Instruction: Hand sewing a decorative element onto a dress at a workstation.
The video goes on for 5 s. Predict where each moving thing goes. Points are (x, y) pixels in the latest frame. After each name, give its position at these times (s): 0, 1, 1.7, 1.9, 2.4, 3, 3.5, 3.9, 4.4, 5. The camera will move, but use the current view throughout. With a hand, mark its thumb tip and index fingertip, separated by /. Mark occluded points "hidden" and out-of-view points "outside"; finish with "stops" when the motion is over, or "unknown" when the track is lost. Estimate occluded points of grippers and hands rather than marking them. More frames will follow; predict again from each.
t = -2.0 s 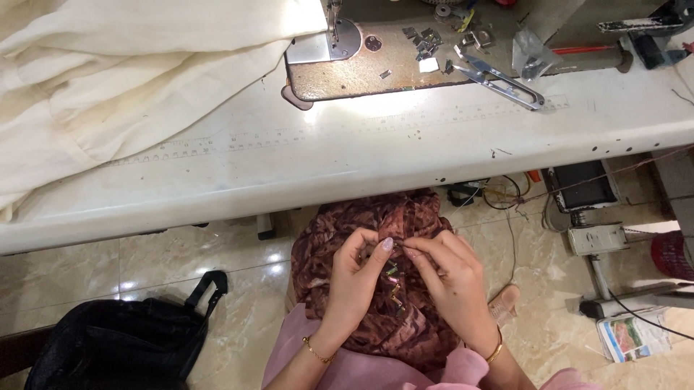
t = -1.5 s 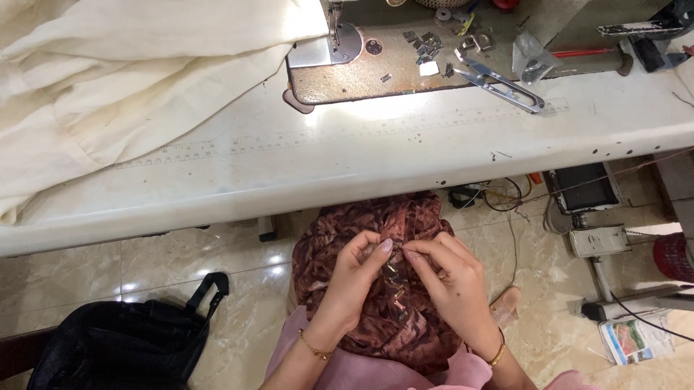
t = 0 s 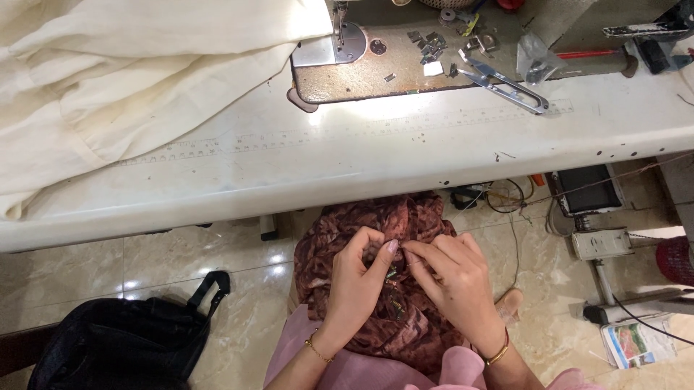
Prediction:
maroon patterned dress with beaded trim: (382, 280) (384, 279) (402, 247) (406, 235) stops
hand sewing needle with thread: hidden (412, 243) (418, 177) hidden hidden hidden hidden hidden hidden (428, 158)
left hand: (395, 244)/(388, 250) (388, 242)/(385, 246) (405, 181)/(401, 184) (404, 169)/(400, 176) (408, 164)/(408, 172) (408, 166)/(406, 174) (407, 167)/(403, 174) (407, 166)/(404, 174) (407, 165)/(405, 170) (404, 167)/(401, 176)
right hand: (408, 255)/(409, 243) (423, 251)/(417, 236) (437, 188)/(432, 174) (437, 178)/(434, 161) (431, 176)/(428, 163) (425, 174)/(423, 169) (425, 174)/(421, 169) (425, 172)/(420, 167) (423, 173)/(419, 170) (440, 160)/(436, 154)

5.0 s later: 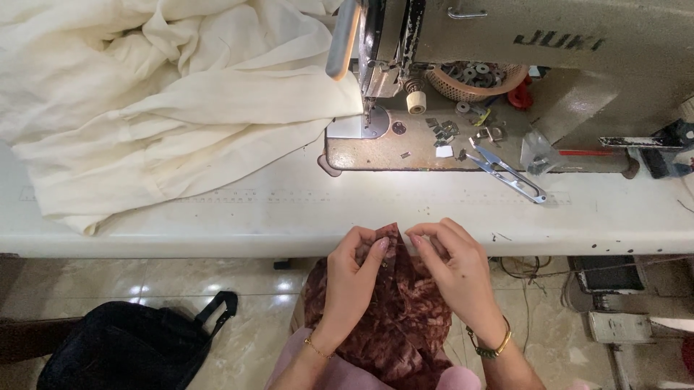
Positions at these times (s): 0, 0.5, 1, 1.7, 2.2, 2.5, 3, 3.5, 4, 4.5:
hand sewing needle with thread: (406, 237) hidden hidden hidden (403, 250) (422, 248) (456, 253) (406, 280) (396, 257) hidden
right hand: (415, 240)/(414, 234) (397, 256)/(399, 244) (404, 250)/(405, 245) (446, 247)/(451, 226) (422, 256)/(421, 252) (438, 253)/(438, 252) (473, 260)/(464, 251) (419, 295)/(425, 272) (411, 274)/(403, 254) (413, 271)/(405, 251)

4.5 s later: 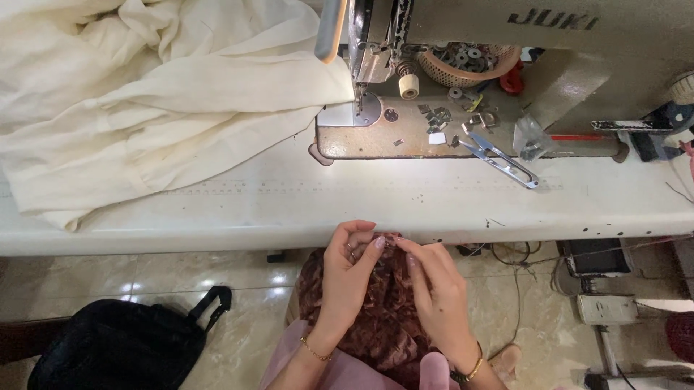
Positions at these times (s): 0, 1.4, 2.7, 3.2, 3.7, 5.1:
left hand: (379, 241)/(375, 228) (388, 272)/(395, 270) (386, 270)/(391, 268) (386, 270)/(390, 267) (385, 270)/(388, 265) (402, 284)/(406, 281)
right hand: (411, 259)/(402, 239) (401, 275)/(403, 279) (417, 268)/(407, 260) (406, 299)/(414, 284) (399, 300)/(410, 288) (419, 276)/(412, 271)

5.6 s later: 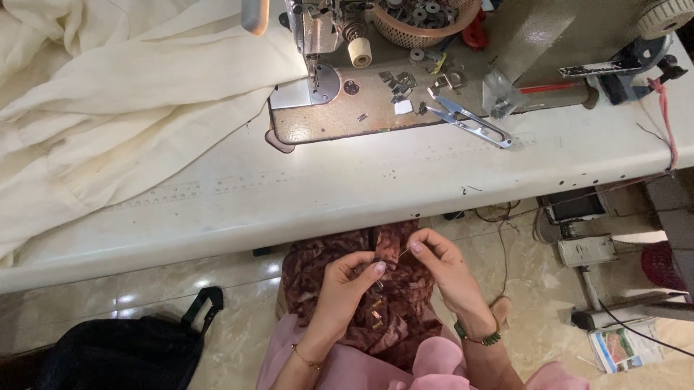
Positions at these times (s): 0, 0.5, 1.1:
right hand: (414, 245)/(409, 249) (452, 228)/(447, 231) (464, 229)/(458, 221)

